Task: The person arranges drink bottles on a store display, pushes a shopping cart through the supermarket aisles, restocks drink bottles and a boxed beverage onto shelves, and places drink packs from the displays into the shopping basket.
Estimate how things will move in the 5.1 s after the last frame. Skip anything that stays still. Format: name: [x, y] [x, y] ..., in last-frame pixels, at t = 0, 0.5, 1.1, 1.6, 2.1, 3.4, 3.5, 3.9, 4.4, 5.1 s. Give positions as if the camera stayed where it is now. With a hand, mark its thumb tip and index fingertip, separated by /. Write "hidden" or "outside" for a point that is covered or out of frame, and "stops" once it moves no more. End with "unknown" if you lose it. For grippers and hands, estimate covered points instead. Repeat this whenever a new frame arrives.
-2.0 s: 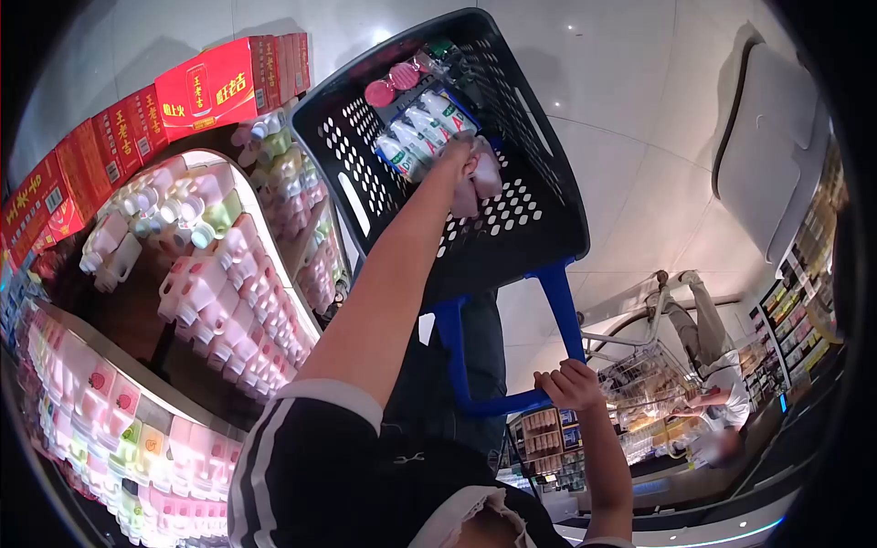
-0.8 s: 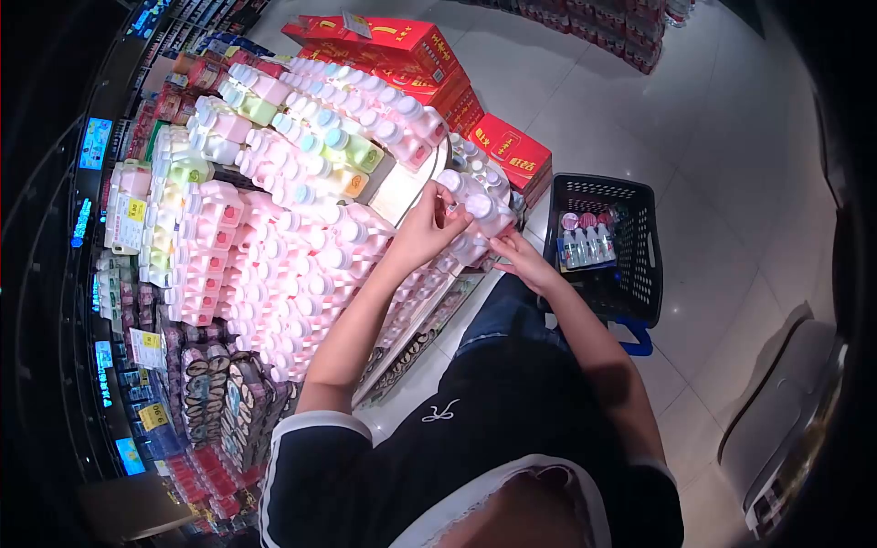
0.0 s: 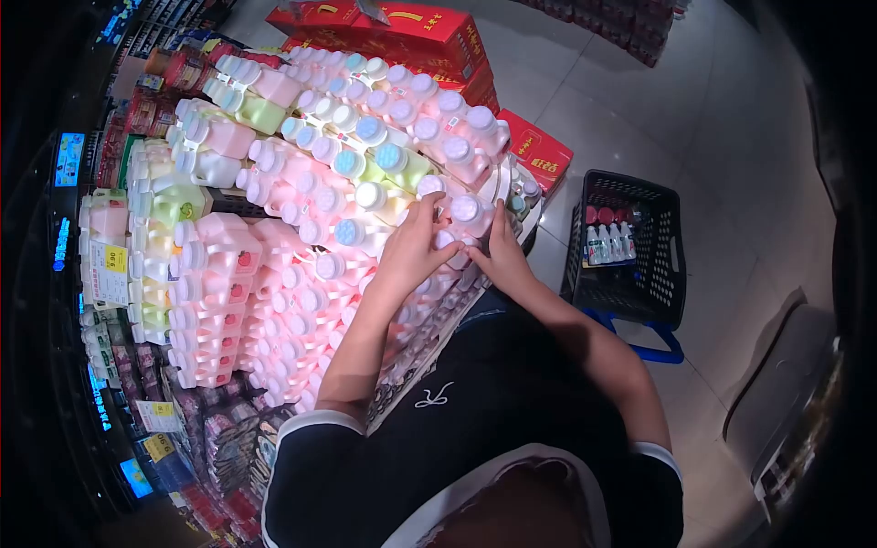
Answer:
shrink-wrapped pack of pale purple drink bottles: [452, 219] [447, 225] [446, 213] [449, 216] [459, 220] [446, 229] [442, 238] [434, 248] stops
left hand: [460, 248]/[439, 199] [456, 254]/[443, 221] [461, 253]/[444, 220] [455, 250]/[440, 221] [459, 249]/[441, 220] [434, 275]/[416, 248] [407, 299]/[385, 277] [407, 335]/[377, 331] [415, 317]/[384, 306] [411, 323]/[377, 310]
right hand: [466, 252]/[500, 203] [484, 224]/[479, 195] [483, 226]/[472, 201] [481, 214]/[471, 196] [484, 202]/[463, 198] [487, 217]/[481, 197] [483, 229]/[476, 213] [440, 286]/[413, 270] [443, 283]/[408, 267] [460, 257]/[419, 220]

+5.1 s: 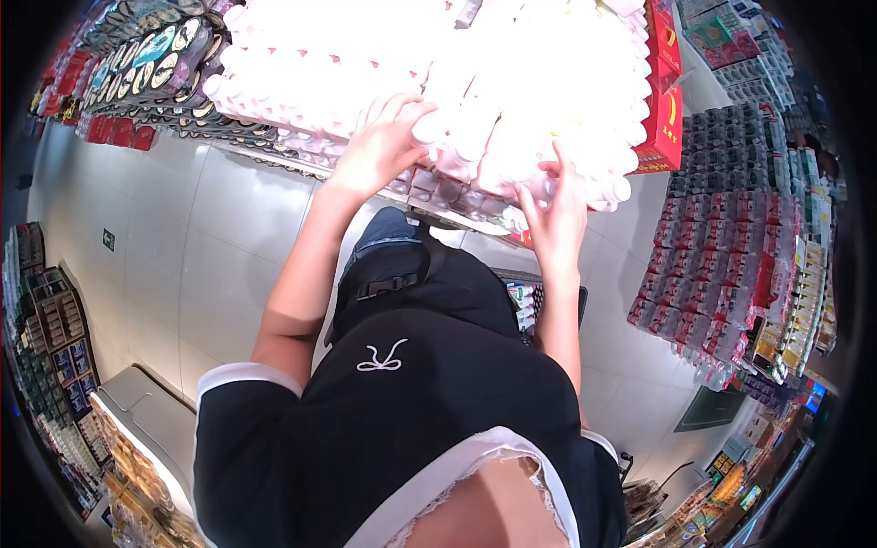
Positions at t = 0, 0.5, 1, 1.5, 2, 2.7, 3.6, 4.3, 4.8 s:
left hand: [423, 153]/[434, 111] [402, 137]/[418, 109] [405, 162]/[409, 120] [425, 158]/[422, 107] [419, 156]/[421, 114] [419, 156]/[420, 114] [412, 154]/[417, 114] [476, 199]/[489, 164] [519, 185]/[521, 158]
right hand: [516, 194]/[548, 149] [511, 193]/[551, 150] [512, 208]/[547, 189] [617, 143]/[631, 125] [584, 112]/[594, 103] [585, 93]/[612, 99] [590, 96]/[601, 98] [533, 189]/[566, 182] [538, 186]/[563, 174]

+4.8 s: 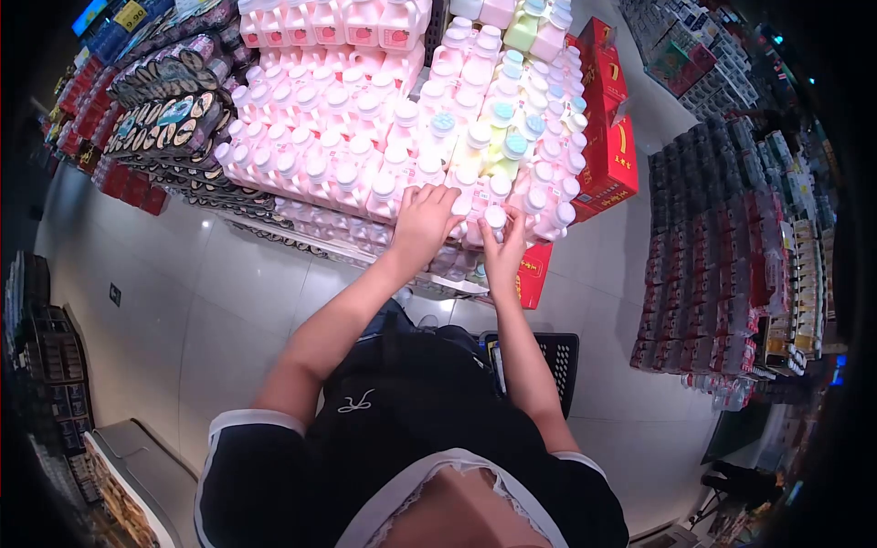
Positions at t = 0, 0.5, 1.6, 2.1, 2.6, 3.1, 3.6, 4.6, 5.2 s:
shrink-wrapped pack of pale purple drink bottles: [480, 203] [478, 209] [479, 211] [433, 204] stops
left hand: [461, 219]/[457, 194] [460, 218]/[460, 195] [458, 220]/[460, 190] [315, 150]/[315, 128] [327, 106]/[333, 84] [336, 107]/[339, 87] [343, 105]/[335, 88] [328, 113]/[332, 90] [332, 113]/[330, 88]
right hand: [481, 220]/[503, 206] [481, 223]/[502, 207] [481, 216]/[501, 206] [435, 140]/[442, 116] [362, 111]/[371, 93] [359, 111]/[373, 93] [356, 108]/[372, 93] [329, 104]/[336, 79] [326, 105]/[323, 84]

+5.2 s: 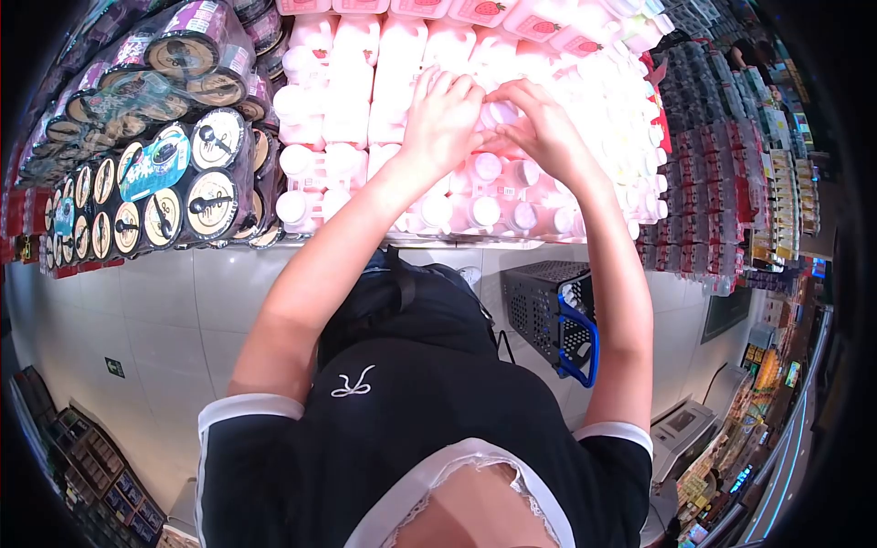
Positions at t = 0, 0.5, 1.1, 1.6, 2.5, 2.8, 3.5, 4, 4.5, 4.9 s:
left hand: [485, 131]/[482, 96] [488, 129]/[482, 99] [480, 131]/[480, 99] [478, 127]/[478, 103] [482, 127]/[478, 102] [490, 128]/[479, 102] [488, 199]/[484, 167] [485, 226]/[494, 196] [487, 222]/[497, 191] [482, 181]/[492, 151]
right hand: [502, 131]/[497, 99] [508, 129]/[503, 98] [509, 124]/[516, 102] [493, 121]/[515, 102] [494, 102]/[517, 88] [499, 83]/[503, 62] [538, 214]/[544, 188] [524, 233]/[534, 204] [526, 226]/[540, 196] [539, 191]/[526, 162]

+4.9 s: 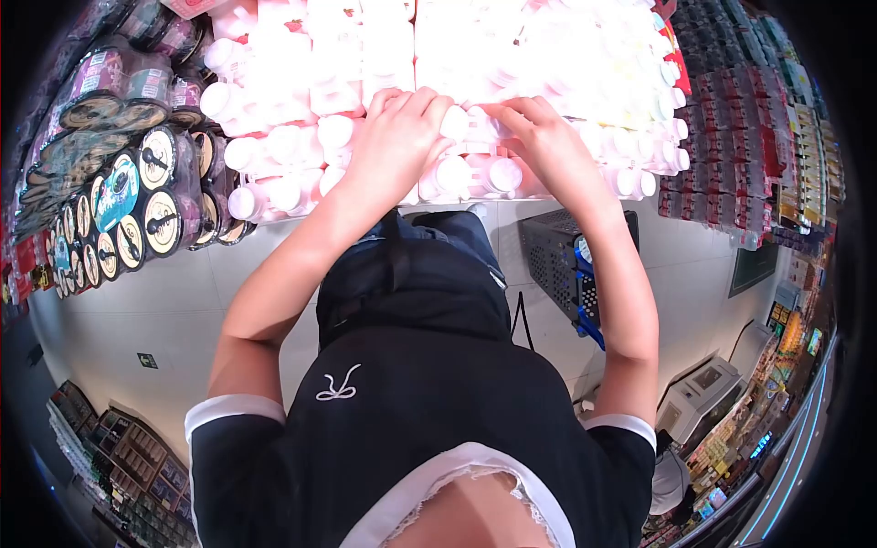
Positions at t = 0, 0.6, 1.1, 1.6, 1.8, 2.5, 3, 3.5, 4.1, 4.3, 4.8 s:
shrink-wrapped pack of pale purple drink bottles: [569, 162] [569, 162] [570, 160] [572, 162] [578, 162] [567, 158] [480, 160] stops
left hand: [445, 139]/[451, 104] [475, 149]/[494, 102] [542, 140]/[556, 114] [556, 147]/[578, 119] [563, 188]/[570, 152] [555, 195]/[567, 165] [503, 185]/[512, 143] [349, 198]/[327, 171] [346, 190]/[327, 159] [343, 142]/[330, 116] [346, 145]/[348, 114]
right hand: [520, 144]/[498, 110] [541, 142]/[537, 105] [600, 153]/[593, 123] [600, 154]/[597, 126] [606, 186]/[608, 156] [585, 196]/[599, 167] [588, 187]/[603, 154] [403, 203]/[387, 163] [397, 196]/[399, 158] [406, 144]/[402, 112] [396, 143]/[399, 117]

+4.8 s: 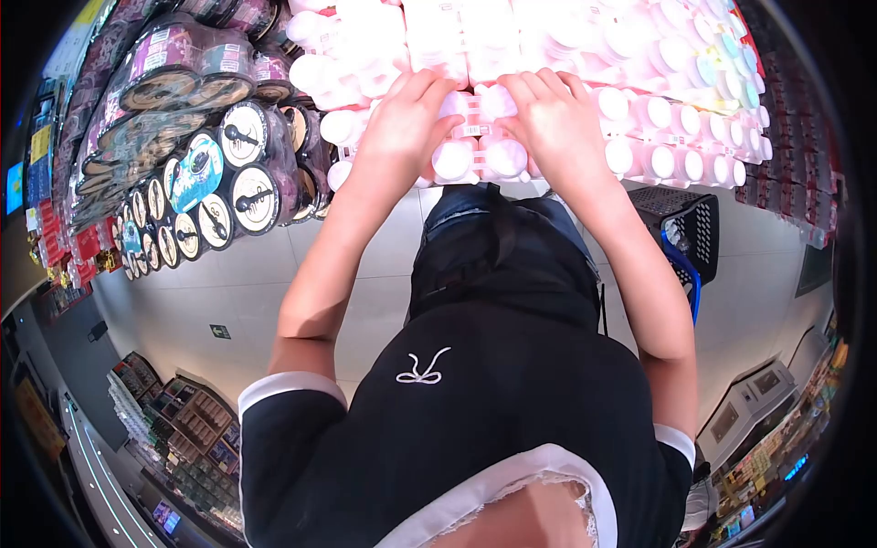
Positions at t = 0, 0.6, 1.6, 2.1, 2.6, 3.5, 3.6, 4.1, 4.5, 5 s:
left hand: [459, 119]/[459, 87] [345, 129]/[326, 107] [352, 187]/[321, 170] [350, 186]/[326, 154] [358, 181]/[355, 145] [577, 52]/[576, 17] [583, 53]/[587, 20] outside outside [448, 49]/[421, 24]
right hand: [509, 118]/[513, 92] [389, 126]/[371, 111] [406, 176]/[386, 159] [399, 181]/[390, 159] [422, 186]/[395, 153] [609, 55]/[620, 35] [612, 52]/[622, 30] [616, 12]/outside [606, 7]/outside [500, 48]/[486, 30]

